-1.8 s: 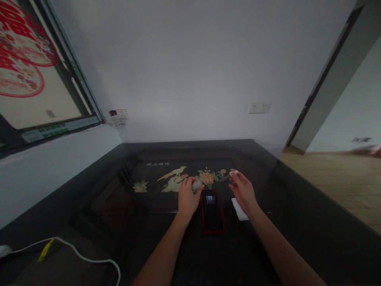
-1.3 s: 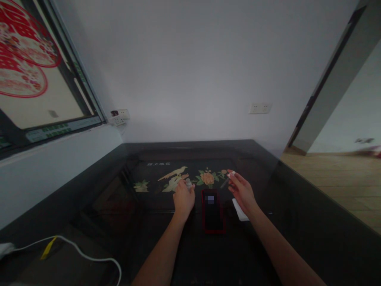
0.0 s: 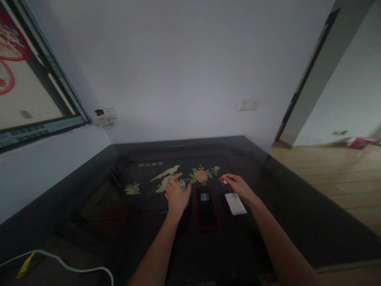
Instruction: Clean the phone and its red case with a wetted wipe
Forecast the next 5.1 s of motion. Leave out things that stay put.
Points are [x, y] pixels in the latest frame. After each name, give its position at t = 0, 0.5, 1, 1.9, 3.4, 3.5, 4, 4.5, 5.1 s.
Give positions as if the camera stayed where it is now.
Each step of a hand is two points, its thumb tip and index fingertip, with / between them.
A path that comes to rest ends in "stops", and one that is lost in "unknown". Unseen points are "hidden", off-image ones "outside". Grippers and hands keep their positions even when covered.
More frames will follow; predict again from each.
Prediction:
small clear bottle: [182, 185] [183, 185] [202, 188] [201, 190] [202, 191] [202, 191] [203, 191] [195, 188] [179, 184]
white bottle nozzle cap with tube: [225, 181] [223, 180] [223, 172] [213, 182] [210, 184] [210, 184] [210, 185] [201, 181] [178, 178]
left hand: [187, 184]/[178, 180] [186, 187]/[179, 182] [206, 191]/[204, 185] [208, 192]/[206, 185] [208, 194]/[207, 189] [208, 195]/[207, 189] [209, 194]/[207, 190] [200, 189]/[197, 185] [184, 185]/[180, 182]
right hand: [222, 178]/[220, 181] [220, 176]/[218, 176] [222, 172]/[222, 171] [209, 183]/[211, 182] [209, 184]/[207, 185] [208, 185]/[208, 187] [208, 185]/[207, 186] [212, 180]/[210, 182] [210, 183]/[210, 188]

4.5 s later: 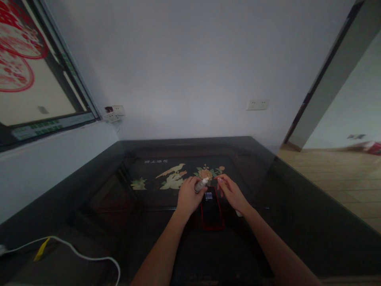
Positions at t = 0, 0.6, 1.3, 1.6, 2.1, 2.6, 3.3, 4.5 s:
small clear bottle: [199, 187] [184, 182] stops
white bottle nozzle cap with tube: [205, 180] [183, 176] stops
black smartphone: [211, 207] [211, 207] [211, 207] [211, 207] [211, 200] [211, 195] [214, 200] [213, 204]
red phone case: [211, 209] [211, 209] [211, 209] [211, 209] [216, 217] [211, 197] [214, 201] [214, 205]
left hand: [205, 188]/[202, 184] [188, 183]/[185, 180] [191, 176]/[188, 176] [213, 193]/[200, 188] [221, 203]/[201, 189] [216, 195]/[205, 184] [201, 182]/[207, 189] [198, 181]/[203, 182]
right hand: [218, 180]/[215, 182] [215, 183]/[215, 188] [215, 184]/[215, 187] [215, 186]/[216, 188] [215, 187]/[215, 187] [212, 185]/[210, 189] [212, 182]/[208, 189] [212, 186]/[207, 189]

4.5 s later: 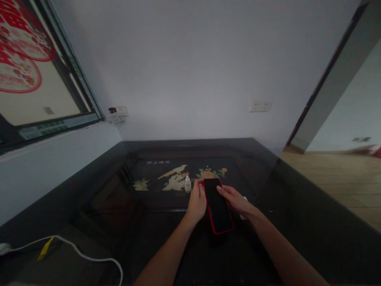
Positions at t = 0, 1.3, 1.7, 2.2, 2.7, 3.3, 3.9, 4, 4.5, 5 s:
black smartphone: [218, 206] hidden hidden [234, 198] [229, 200] [232, 203] [234, 202] [234, 205] [234, 212] [239, 214]
red phone case: [218, 207] [208, 199] [213, 206] [206, 210] [204, 210] [209, 220] [207, 235] stops
left hand: [202, 183]/[206, 183] [215, 191]/[207, 176] [214, 188]/[205, 178] [202, 179]/[210, 184] [206, 186]/[209, 183] [214, 203]/[211, 191] [240, 226]/[229, 189] [241, 239]/[232, 190] [240, 249]/[231, 185] [240, 247]/[236, 189]
right hand: [215, 187]/[210, 191] [216, 186]/[211, 190] [218, 181]/[218, 191] [235, 173]/[232, 179] [227, 179]/[224, 183] [225, 179]/[222, 181] [239, 173]/[230, 185] [242, 173]/[230, 185] [229, 177]/[218, 186] [225, 180]/[219, 190]

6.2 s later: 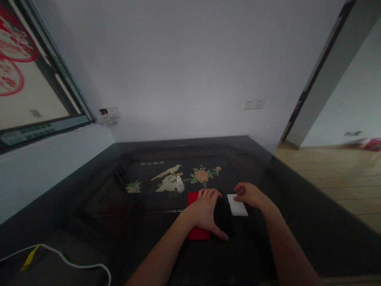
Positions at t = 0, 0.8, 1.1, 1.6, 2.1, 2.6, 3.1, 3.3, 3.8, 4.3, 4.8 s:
black smartphone: [225, 216] [213, 219] stops
red phone case: [198, 230] [198, 230] [193, 217] [193, 207] [191, 206] [194, 208] [186, 208] [185, 211] [193, 209] [191, 205] [194, 208]
white wipe: [237, 205] [225, 179] [213, 181] [201, 195] [207, 206] [203, 198] [216, 196] [216, 181] [208, 188] [212, 236] [210, 182]
left hand: [228, 245]/[225, 200] [194, 194]/[190, 196] [191, 197]/[189, 197] [194, 185]/[194, 183] [195, 184]/[195, 182] [196, 184]/[198, 183] [197, 182]/[200, 185] [193, 177]/[208, 189] [191, 179]/[208, 188] [185, 177]/[204, 184] [191, 178]/[206, 186]
right hand: [235, 199]/[235, 192] [229, 174]/[231, 173] [214, 181]/[220, 181] [202, 199]/[200, 197] [206, 200]/[207, 197] [204, 203]/[206, 199] [214, 191]/[215, 190] [217, 178]/[220, 178] [206, 191]/[210, 190] [211, 232]/[209, 224] [210, 184]/[212, 182]

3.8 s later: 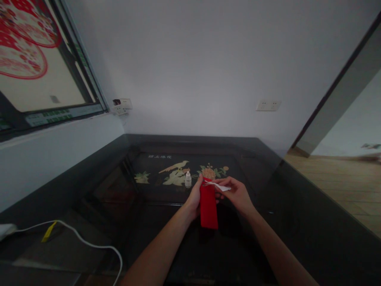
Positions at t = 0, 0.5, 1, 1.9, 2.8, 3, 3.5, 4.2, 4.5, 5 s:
red phone case: [208, 204] [206, 200] [208, 203] [204, 217] [210, 213] [210, 214] [209, 212] [209, 217] [202, 220] [202, 220]
white wipe: [219, 186] [222, 233] [222, 180] [234, 176] [229, 179] [229, 179] [228, 180] [230, 179] [232, 177] [237, 176]
left hand: [201, 175]/[218, 186] [195, 172]/[214, 181] [201, 174]/[217, 184] [216, 190]/[204, 187] [201, 197]/[210, 185] [200, 198]/[209, 189] [203, 194]/[210, 190] [212, 199]/[208, 190] [212, 196]/[206, 188] [230, 201]/[215, 191]
right hand: [217, 189]/[221, 188] [222, 229]/[219, 221] [222, 182]/[223, 180] [233, 174]/[234, 172] [228, 176]/[229, 175] [228, 176]/[229, 175] [228, 176]/[228, 175] [230, 175]/[230, 175] [232, 174]/[233, 174] [236, 173]/[237, 174]

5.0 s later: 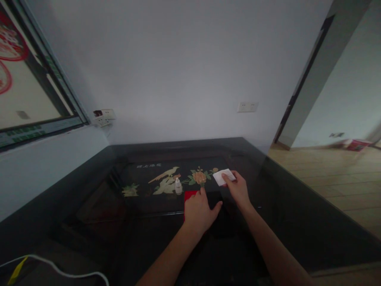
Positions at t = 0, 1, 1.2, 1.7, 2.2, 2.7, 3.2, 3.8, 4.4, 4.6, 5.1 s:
black smartphone: [222, 218] [221, 216] [217, 210] [206, 199] [207, 209] [202, 199] [205, 205] [198, 199] [197, 204] stops
white wipe: [224, 176] [224, 177] [225, 176] [216, 183] [218, 176] [210, 226] [219, 176] [212, 212] [215, 182] [215, 180] [206, 187]
left hand: [219, 202]/[205, 194] [230, 210]/[210, 196] [227, 205]/[208, 194] [216, 202]/[204, 188] [201, 187]/[203, 188] [194, 182]/[196, 183] [201, 186]/[200, 185] [204, 185]/[194, 182] [193, 180]/[205, 188] [191, 180]/[207, 188] [194, 181]/[205, 184]
right hand: [223, 174]/[224, 174] [224, 173]/[225, 174] [224, 173]/[225, 173] [215, 180]/[214, 178] [218, 177]/[219, 174] [207, 221]/[204, 219] [219, 176]/[220, 173] [210, 207]/[208, 206] [215, 179]/[215, 177] [215, 178]/[215, 177] [207, 191]/[204, 187]

